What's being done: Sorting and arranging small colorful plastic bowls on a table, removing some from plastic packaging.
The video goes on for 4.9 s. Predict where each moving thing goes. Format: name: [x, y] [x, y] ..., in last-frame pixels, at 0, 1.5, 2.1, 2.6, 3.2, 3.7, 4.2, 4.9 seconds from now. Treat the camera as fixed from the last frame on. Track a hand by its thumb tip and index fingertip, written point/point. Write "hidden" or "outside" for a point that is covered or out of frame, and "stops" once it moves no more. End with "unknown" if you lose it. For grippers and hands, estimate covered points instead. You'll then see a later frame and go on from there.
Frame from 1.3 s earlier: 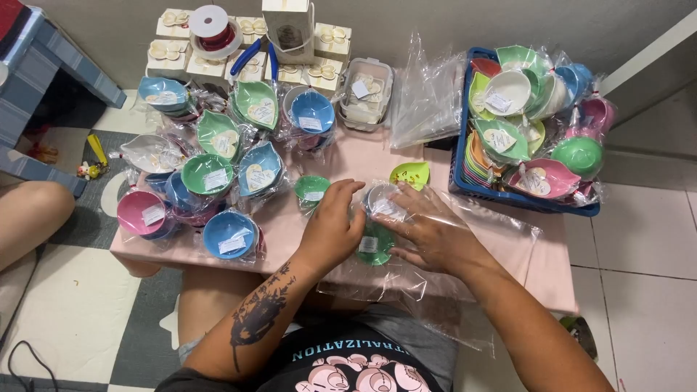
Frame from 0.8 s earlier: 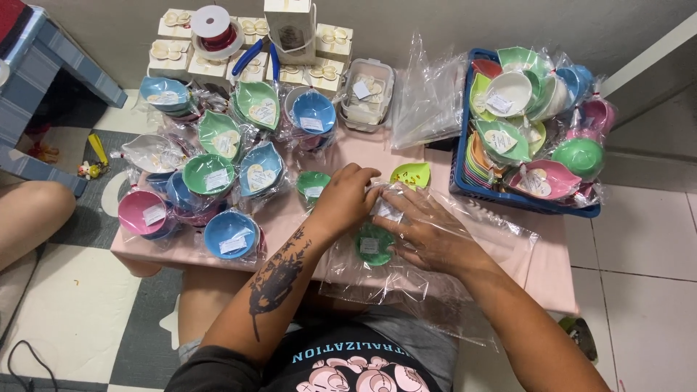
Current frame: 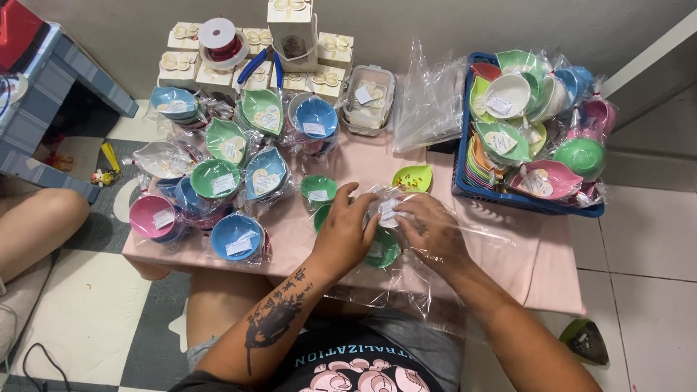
large clear plastic bag: [427, 259] [447, 261] [441, 262] [449, 268] stops
wrapped round green bowl: [323, 219] [323, 219] [323, 219] [323, 219] [325, 239] [396, 296] [593, 292] [592, 263]
wrapped round white bowl: [389, 211] [405, 215] [402, 204] stops
left hand: [376, 217]/[374, 197] [409, 225]/[403, 184] [406, 217]/[407, 190] [401, 216]/[402, 186] [314, 247]/[311, 212] [381, 274]/[383, 259] [418, 241]/[422, 204] [388, 214]/[391, 194]
right hand: [396, 221]/[393, 210] [423, 214]/[422, 208] [438, 229]/[430, 201] [463, 254]/[457, 233] [558, 272]/[553, 263] [496, 296]/[536, 256] [616, 290]/[624, 279] [611, 268]/[623, 255]

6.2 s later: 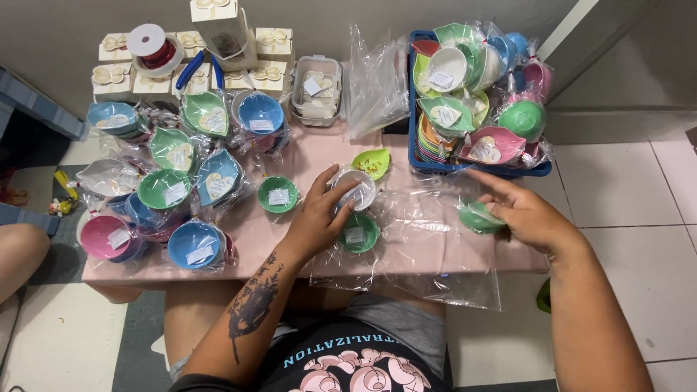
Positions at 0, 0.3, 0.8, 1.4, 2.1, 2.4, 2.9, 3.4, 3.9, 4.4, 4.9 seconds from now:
large clear plastic bag: [412, 237] [408, 238] [402, 240] [399, 244] [402, 235] [399, 240] [400, 236] [403, 235] [400, 239] stops
wrapped round green bowl: [480, 217] [442, 224] [391, 234] [378, 228] [367, 227] [371, 226] [373, 232] [373, 233] [366, 236] stops
left hand: [352, 204]/[357, 183] [351, 203]/[357, 180] [352, 202]/[359, 181] [354, 202]/[360, 179] [362, 218]/[355, 177] stops
right hand: [488, 212]/[471, 175] [457, 223]/[448, 202] [407, 235]/[397, 212] [391, 226]/[391, 215] [479, 219]/[417, 219] [438, 238]/[444, 253] [484, 223]/[433, 211] [396, 236]/[388, 228] [390, 245]/[375, 235] [388, 234]/[388, 220] [384, 239]/[399, 220]

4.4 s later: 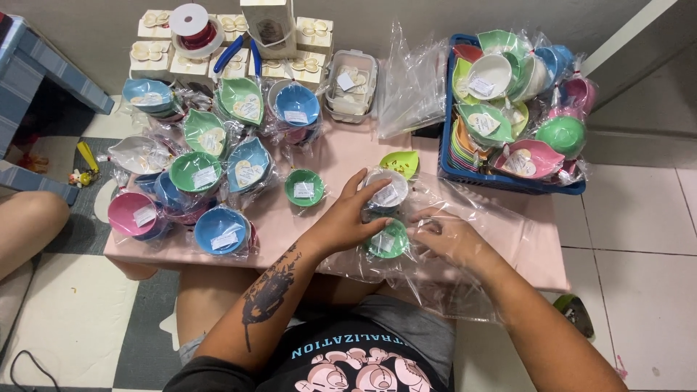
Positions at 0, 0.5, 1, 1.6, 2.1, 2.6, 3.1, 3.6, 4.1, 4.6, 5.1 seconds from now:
large clear plastic bag: [427, 246] [425, 246] [427, 241] [427, 242] [426, 241] [424, 240] [416, 240] [407, 244] [407, 247] [417, 246] [410, 245]
wrapped round green bowl: [386, 237] [387, 238] [393, 242] [385, 238] [380, 241] [374, 244] [374, 238] [375, 234] [373, 232] [371, 228] [373, 226]
left hand: [388, 223]/[389, 178] [389, 221]/[388, 178] [388, 219]/[388, 177] [388, 220]/[388, 178] [388, 216]/[387, 176] [387, 216]/[387, 177] [386, 217]/[388, 178] [389, 225]/[387, 180] [370, 204]/[381, 173] [366, 214]/[376, 182] [367, 217]/[379, 182]
right hand: [410, 235]/[410, 221] [405, 241]/[420, 222] [423, 263]/[410, 238] [422, 260]/[410, 232] [414, 242]/[407, 226] [400, 254]/[399, 233] [389, 257]/[392, 237] [395, 238]/[387, 234] [393, 240]/[379, 230] [387, 250]/[377, 230] [387, 239]/[373, 227]

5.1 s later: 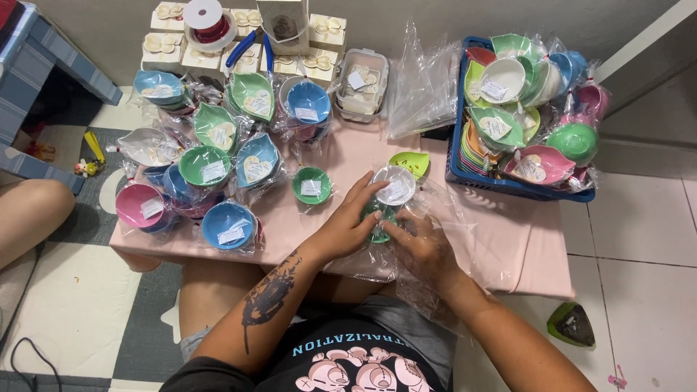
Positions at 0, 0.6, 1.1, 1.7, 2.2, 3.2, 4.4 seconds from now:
large clear plastic bag: [419, 244] [424, 247] [419, 247] [452, 257] [452, 257] [452, 257] [441, 242]
wrapped round green bowl: [311, 185] [311, 185] [310, 178] [320, 179] [430, 278] [581, 257] [459, 236]
left hand: [376, 214]/[389, 180] [374, 210]/[387, 178] [317, 190]/[324, 186] [325, 196]/[330, 194] [400, 291]/[408, 301] [386, 219]/[400, 194] [380, 212]/[396, 193]
right hand: [394, 238]/[381, 224] [394, 238]/[393, 226] [423, 248]/[425, 229] [523, 285]/[504, 277] [523, 298]/[538, 227] [615, 266]/[616, 265] [492, 254]/[486, 237]

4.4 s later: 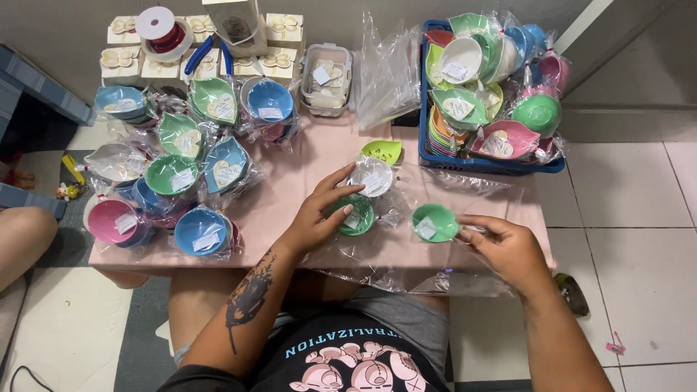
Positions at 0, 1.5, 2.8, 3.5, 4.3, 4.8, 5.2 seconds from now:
large clear plastic bag: [414, 231] [404, 230] [394, 240] [391, 229] [401, 244] [401, 233] [398, 234]
wrapped round green bowl: [435, 223] [363, 215] [352, 206] [349, 210] [362, 214] [366, 215] [357, 216]
left hand: [352, 208]/[366, 187] [348, 209]/[359, 179] [333, 192]/[343, 173] [349, 215]/[352, 177] [372, 229]/[355, 180] [333, 204]/[337, 174] [351, 218]/[346, 183]
right hand: [469, 237]/[462, 221] [392, 226]/[385, 220] [377, 234]/[362, 216] [382, 222]/[386, 193] [410, 207]/[392, 206] [387, 203]/[385, 208] [380, 216]/[377, 204]

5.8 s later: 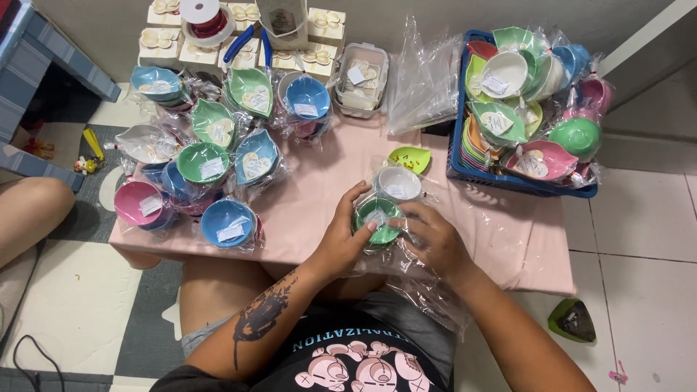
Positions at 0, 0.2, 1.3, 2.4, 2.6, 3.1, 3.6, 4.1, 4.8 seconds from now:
left hand: [377, 224]/[372, 187] [386, 244]/[383, 199] [407, 229]/[405, 227] [372, 190]/[365, 162] [380, 197]/[375, 164] [371, 189]/[361, 157] [373, 201]/[371, 165] [366, 202]/[377, 169] [371, 208]/[383, 172]
right hand: [397, 239]/[392, 221] [396, 239]/[390, 223] [389, 226]/[384, 226] [401, 231]/[402, 192] [397, 234]/[390, 199] [394, 229]/[389, 201] [408, 223]/[413, 200] [396, 224]/[391, 201] [397, 229]/[425, 184]

